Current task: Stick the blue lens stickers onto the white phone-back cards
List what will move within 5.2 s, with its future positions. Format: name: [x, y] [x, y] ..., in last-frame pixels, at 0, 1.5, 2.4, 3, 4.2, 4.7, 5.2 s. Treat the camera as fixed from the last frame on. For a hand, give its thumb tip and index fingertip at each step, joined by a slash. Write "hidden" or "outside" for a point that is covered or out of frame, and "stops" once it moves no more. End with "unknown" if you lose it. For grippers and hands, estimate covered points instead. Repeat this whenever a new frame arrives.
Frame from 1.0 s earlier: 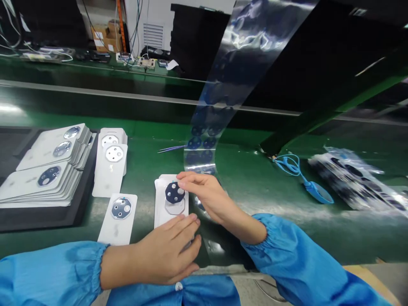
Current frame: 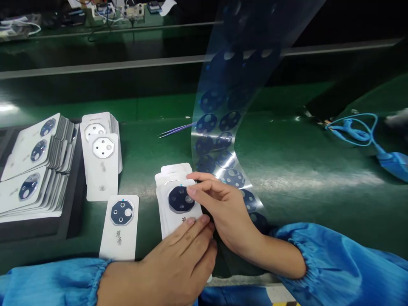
left hand: [206, 276]/[217, 243] [206, 264]/[213, 245] [207, 266]/[214, 245] [207, 271]/[214, 246] [207, 280]/[216, 246] [207, 283]/[215, 248] [207, 285]/[216, 249]
right hand: [189, 189]/[190, 196] [182, 190]/[186, 196] [183, 191]/[186, 197] [182, 191]/[185, 196] [191, 181]/[186, 179] [186, 189]/[178, 185] [184, 192]/[178, 187]

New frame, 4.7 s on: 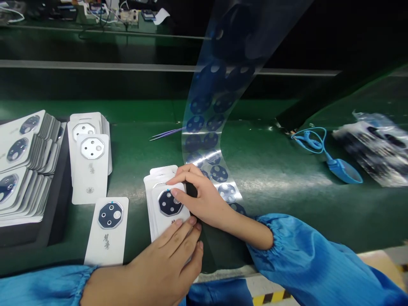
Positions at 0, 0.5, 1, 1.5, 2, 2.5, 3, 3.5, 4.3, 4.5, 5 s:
blue lens sticker: [170, 201] [171, 203] [170, 202] [171, 203] [171, 204] [172, 205] [174, 205] [208, 154] [118, 137] [118, 137] hidden
white phone-back card: [173, 224] [172, 226] [171, 226] [172, 226] [173, 227] [173, 228] [175, 229] [197, 181] [122, 155] stops
white phone-back card with blue lens: [107, 233] [107, 233] [107, 233] [107, 233] [107, 233] [107, 233] [107, 233] [107, 233] [107, 233] [105, 240] [114, 144]
left hand: [194, 280]/[202, 245] [194, 281]/[203, 246] [194, 281]/[203, 246] [196, 283]/[204, 247] [195, 283]/[203, 248] [194, 284]/[203, 250] [195, 285]/[203, 252] [198, 279]/[204, 266] [195, 292]/[196, 247] [196, 294]/[194, 244] [198, 290]/[198, 243]
right hand: [175, 190]/[168, 186] [174, 193]/[168, 188] [170, 197]/[165, 187] [175, 194]/[167, 188] [167, 204]/[168, 190] [168, 200]/[169, 189] [179, 209]/[172, 191] [210, 152]/[214, 141] [131, 159]/[132, 163] [115, 239]/[125, 201] [121, 123]/[117, 112]

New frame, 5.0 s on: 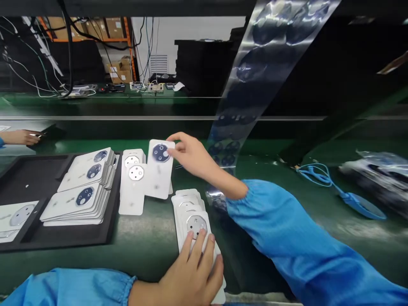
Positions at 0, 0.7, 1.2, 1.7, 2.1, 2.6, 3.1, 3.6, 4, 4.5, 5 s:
clear film strip of blue stickers: [231, 123] [235, 129] [235, 142] [234, 141] [236, 162] stops
blue lens sticker: hidden hidden hidden hidden [253, 219] [195, 221] [191, 221] stops
left hand: outside/[221, 258] [225, 303]/[220, 255] [228, 299]/[222, 256] [228, 300]/[223, 256] [227, 302]/[219, 257] [224, 298]/[215, 253] [226, 293]/[215, 254] [226, 290]/[215, 256] [224, 292]/[216, 257] [226, 293]/[216, 255] [225, 295]/[216, 256]
right hand: [166, 157]/[164, 150] [214, 181]/[207, 178] [226, 221]/[216, 196] [230, 211]/[224, 213] [252, 202]/[258, 208] [196, 213]/[199, 217] [193, 214]/[196, 219] stops

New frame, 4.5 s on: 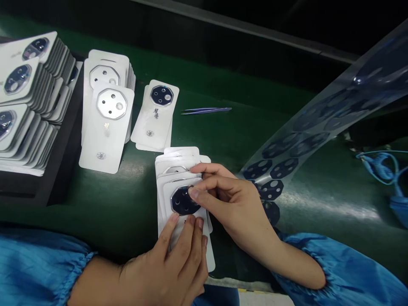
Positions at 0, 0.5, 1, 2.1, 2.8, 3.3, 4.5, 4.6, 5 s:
blue lens sticker: [186, 200] [184, 200] [183, 200] [187, 201] [186, 200] [186, 199] [181, 199] [180, 198] [174, 193]
left hand: [207, 281]/[207, 240] [205, 280]/[206, 240] [205, 280]/[207, 243] [205, 278]/[207, 241] [201, 273]/[206, 240] [204, 275]/[206, 238] [202, 276]/[207, 239] stops
right hand: [191, 190]/[191, 198] [192, 189]/[191, 198] [193, 192]/[188, 195] [193, 193]/[197, 203] [187, 192]/[189, 200] [187, 191]/[188, 199] [188, 192]/[186, 198] [188, 191]/[191, 194] [181, 181]/[192, 166]

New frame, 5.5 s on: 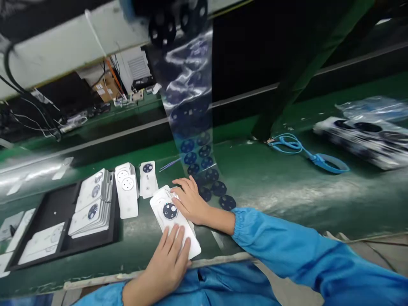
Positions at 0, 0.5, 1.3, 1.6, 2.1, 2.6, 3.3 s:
clear film strip of blue stickers: [193, 128] [193, 128] [183, 129] [198, 144] [187, 136] [190, 132] [194, 138]
blue lens sticker: [170, 211] [158, 192] [144, 168] stops
white phone-back card: [177, 226] [140, 182] [146, 180] stops
left hand: [186, 257]/[189, 241] [140, 195]/[142, 186] [157, 202]/[158, 192] [208, 245]/[190, 210] [221, 247]/[205, 217] [228, 261]/[217, 244] [213, 248]/[209, 263]
right hand: [174, 199]/[172, 193] [182, 189]/[179, 178] [228, 206]/[225, 201] [242, 221]/[237, 218] [235, 242]/[218, 238] [233, 255]/[221, 249] [240, 252]/[232, 245]

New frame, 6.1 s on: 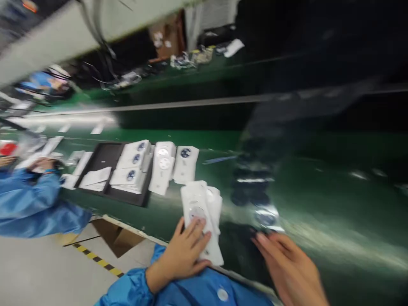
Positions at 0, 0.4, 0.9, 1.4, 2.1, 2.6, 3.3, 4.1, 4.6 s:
clear film strip of blue stickers: [261, 153] [272, 149] stops
blue lens sticker: hidden [207, 210] [201, 216] [202, 216] [202, 215] [203, 217] [203, 216] stops
left hand: [213, 270]/[213, 238] [210, 255]/[216, 241] [207, 254]/[214, 247] [207, 253]/[214, 247] [207, 251]/[213, 245] [208, 252]/[213, 246] [207, 251]/[213, 245] [206, 248]/[214, 243] [206, 247]/[214, 243]
right hand: [260, 235]/[261, 241] [212, 206]/[220, 210] [204, 211]/[212, 215] [203, 210]/[211, 215] [203, 211]/[212, 214] [205, 214]/[212, 215] [204, 213]/[212, 215] [207, 210]/[212, 213] [208, 210]/[213, 213]

